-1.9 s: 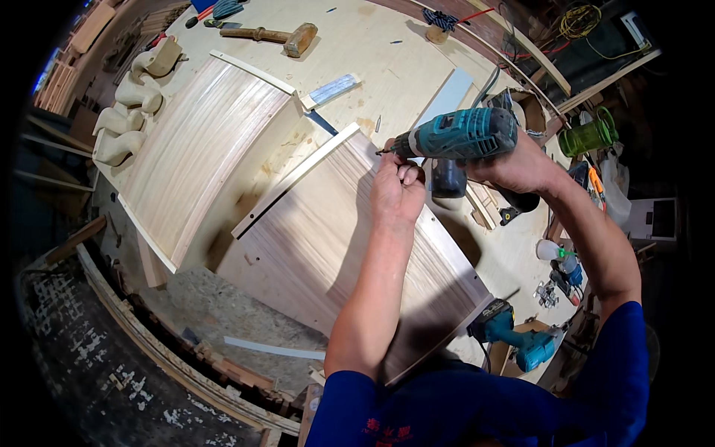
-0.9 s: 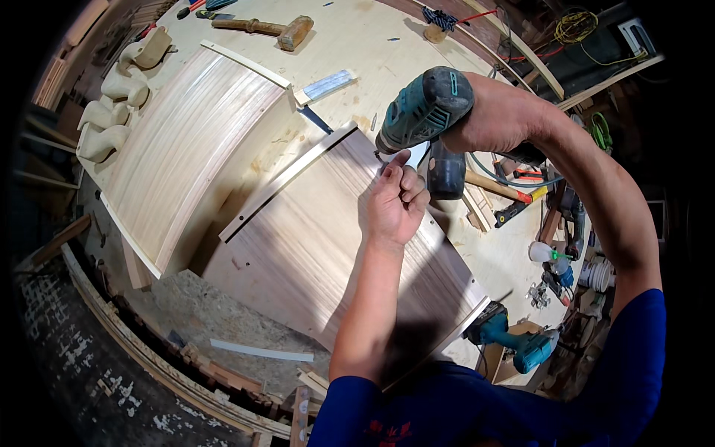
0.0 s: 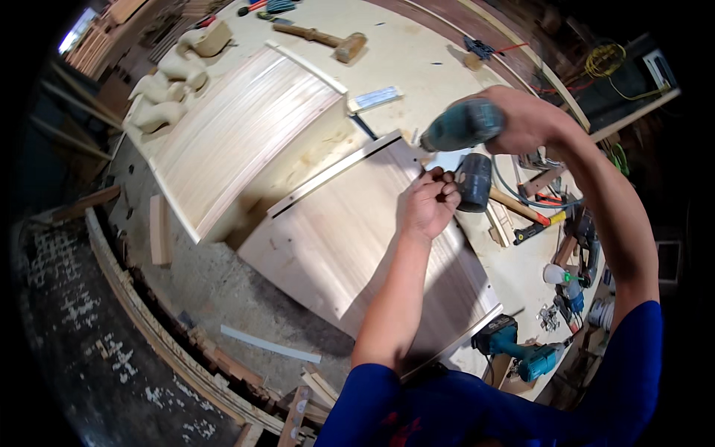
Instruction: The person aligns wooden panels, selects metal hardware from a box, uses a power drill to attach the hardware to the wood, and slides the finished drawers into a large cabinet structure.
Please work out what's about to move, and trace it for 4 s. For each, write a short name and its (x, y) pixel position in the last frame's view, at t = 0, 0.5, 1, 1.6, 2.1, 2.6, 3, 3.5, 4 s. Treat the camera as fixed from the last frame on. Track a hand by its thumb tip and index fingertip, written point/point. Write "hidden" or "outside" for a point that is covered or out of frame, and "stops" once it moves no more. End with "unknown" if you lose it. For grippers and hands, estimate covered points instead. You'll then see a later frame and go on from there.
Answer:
teal cordless drill with black chuck: (460, 126) (518, 241) (489, 310) (422, 337) (391, 334) (366, 336) (364, 336) (357, 340) (350, 343)
small metal screw: hidden (404, 232) (378, 306) (356, 306) (352, 297) (347, 301) (347, 301) (347, 301) hidden
left hand: (448, 183)/(444, 170) (399, 236)/(406, 231) (378, 307)/(387, 305) (355, 305)/(361, 298) (358, 296)/(361, 285) (353, 315)/(362, 313) (369, 312)/(344, 294) stops
right hand: (501, 147)/(473, 129) (525, 277)/(515, 251) (501, 339)/(491, 317) (448, 350)/(422, 314) (424, 346)/(392, 309) (404, 343)/(363, 314) (401, 344)/(360, 312) (391, 349)/(355, 312) (381, 346)/(348, 311)

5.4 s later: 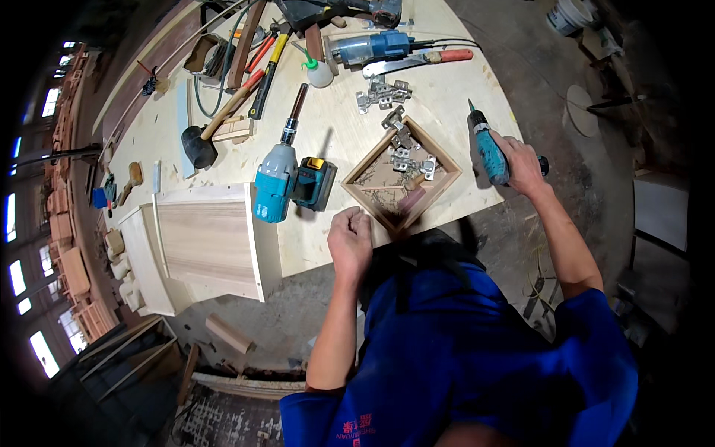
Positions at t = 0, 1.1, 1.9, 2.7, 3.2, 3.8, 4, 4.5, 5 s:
teal cordless drill with black chuck: (492, 154) (471, 157) (471, 157) (471, 157) (471, 157) (471, 157) (471, 157) (480, 153) (455, 248)
left hand: (370, 217)/(360, 212) (373, 258)/(368, 256) (344, 232)/(360, 237) (351, 242)/(367, 247) (359, 243)/(372, 254) (376, 224)/(385, 221) (388, 229)/(390, 229) (327, 267)/(332, 266) (236, 330)/(237, 329)
right hand: (507, 165)/(496, 129) (386, 191)/(390, 191) (390, 179)/(386, 176) (390, 192)/(393, 191) (388, 192)/(385, 192) (391, 221)/(388, 220) (450, 179)/(440, 163) (500, 154)/(493, 124) (448, 221)/(455, 200)

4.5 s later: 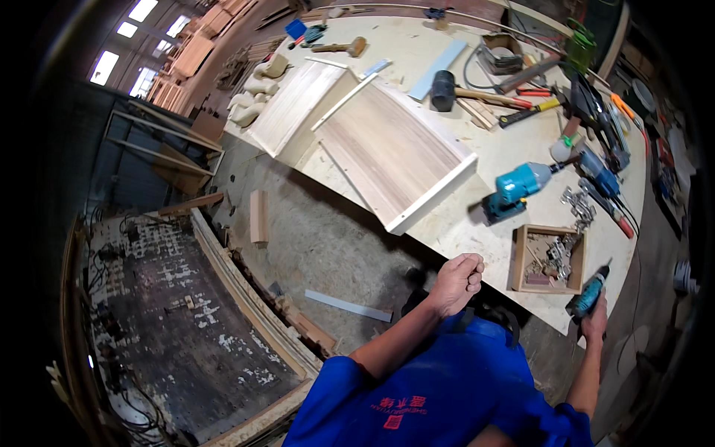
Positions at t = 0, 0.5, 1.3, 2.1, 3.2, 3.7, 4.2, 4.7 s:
teal cordless drill with black chuck: (589, 295) (614, 303) (277, 161) (275, 117) (322, 84) (319, 57) (319, 51) (320, 48)
small metal screw: hidden hidden (264, 166) (290, 109) (346, 91) (353, 85) (350, 82) hidden
left hand: (479, 256)/(483, 260) (347, 218)/(350, 218) (257, 168)/(261, 164) (290, 105)/(292, 105) (347, 91)/(348, 89) (355, 87)/(353, 86) (350, 86)/(356, 83) (334, 91)/(338, 91)
right hand: (594, 309)/(608, 287) (601, 295)/(608, 290) (291, 191)/(286, 162) (278, 143)/(293, 120) (323, 106)/(338, 97) (326, 76)/(334, 71) (329, 66)/(336, 63) (330, 64)/(337, 65)

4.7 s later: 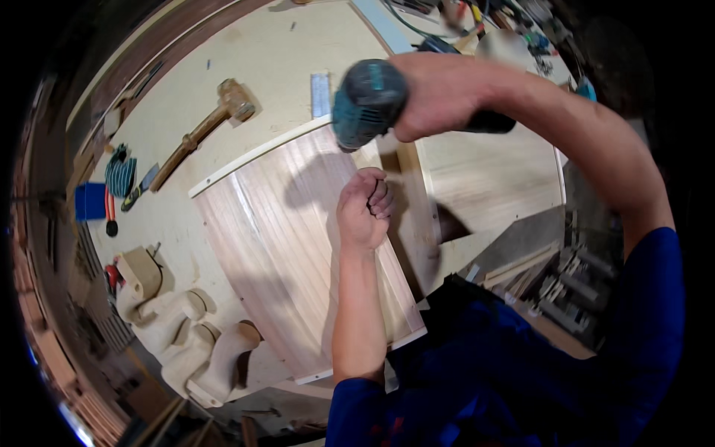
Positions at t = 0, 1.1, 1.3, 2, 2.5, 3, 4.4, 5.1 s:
teal cordless drill with black chuck: (368, 104) (323, 111) (332, 108) (333, 138) (472, 164) (491, 243) (483, 334) (470, 337)
small metal screw: hidden hidden hidden hidden hidden (370, 252) (414, 298) (413, 306)
left hand: (375, 182)/(382, 176) (363, 189)/(326, 164) (363, 188)/(327, 164) (363, 186)/(333, 167) (327, 212)/(328, 201) (356, 246)/(366, 235) (417, 301)/(428, 284) (405, 310)/(395, 305)
right hand: (415, 128)/(408, 121) (396, 130)/(385, 135) (401, 126)/(392, 132) (391, 134)/(378, 135) (497, 203)/(470, 160) (501, 278)/(485, 247) (501, 353)/(471, 313) (489, 350)/(455, 319)

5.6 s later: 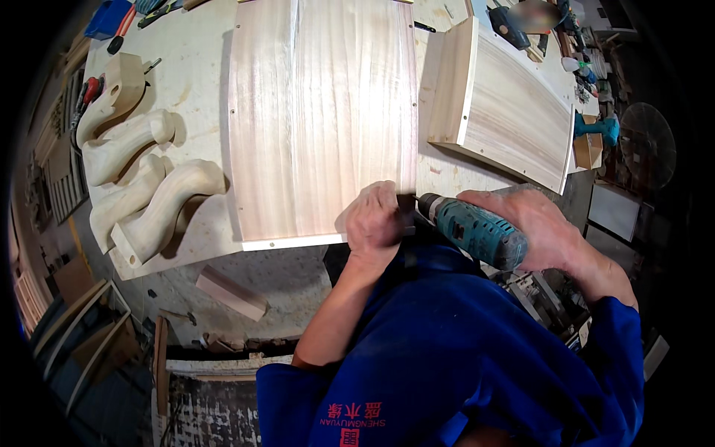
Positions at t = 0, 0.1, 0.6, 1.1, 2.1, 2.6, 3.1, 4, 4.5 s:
teal cordless drill with black chuck: (475, 230) (473, 236) (501, 205) (482, 190) (415, 161) (296, 103) (244, 92) (227, 96) (229, 102)
small metal screw: hidden hidden hidden (351, 205) (282, 163) (256, 112) (256, 112) hidden hidden
left hand: (400, 200)/(396, 186) (399, 202)/(394, 184) (347, 202)/(349, 198) (348, 209)/(357, 202) (272, 156)/(284, 161) (267, 110)/(265, 107) (264, 115)/(268, 108) (272, 141)/(258, 116) (265, 138)/(261, 114)
right hand: (498, 251)/(467, 196) (498, 252)/(467, 200) (515, 240)/(486, 181) (496, 231)/(474, 201) (427, 214)/(406, 177) (331, 143)/(290, 79) (274, 114)/(237, 78) (245, 106)/(224, 80) (262, 108)/(235, 96)

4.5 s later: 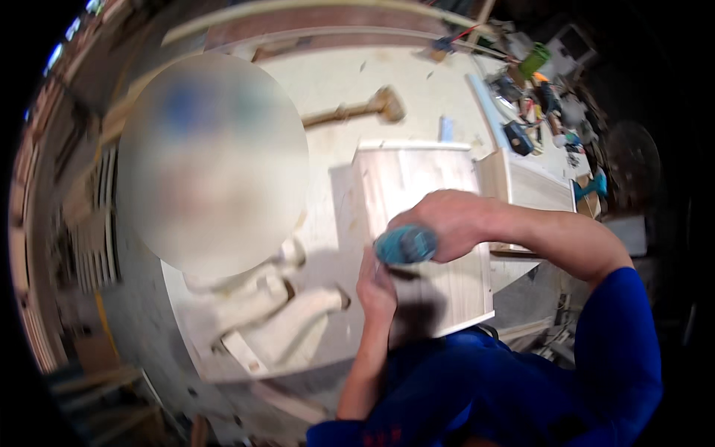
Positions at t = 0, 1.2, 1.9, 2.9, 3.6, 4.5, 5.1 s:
teal cordless drill with black chuck: (404, 245) (459, 111) (465, 113) stops
small black tape measure: (192, 144) (192, 144) (192, 144) (192, 144) (192, 144) (199, 136) (392, 218)
left hand: (385, 264)/(377, 245) (349, 274)/(352, 270) (337, 272)/(344, 277) (364, 279)/(350, 276) (232, 181)/(212, 167) (198, 124)/(202, 128) (405, 219)/(397, 214)
right hand: (432, 251)/(402, 239) (454, 113)/(451, 115) (498, 222)/(491, 225) (481, 317)/(468, 299) (432, 267)/(432, 233) (426, 271)/(427, 245) (407, 226)/(399, 223)

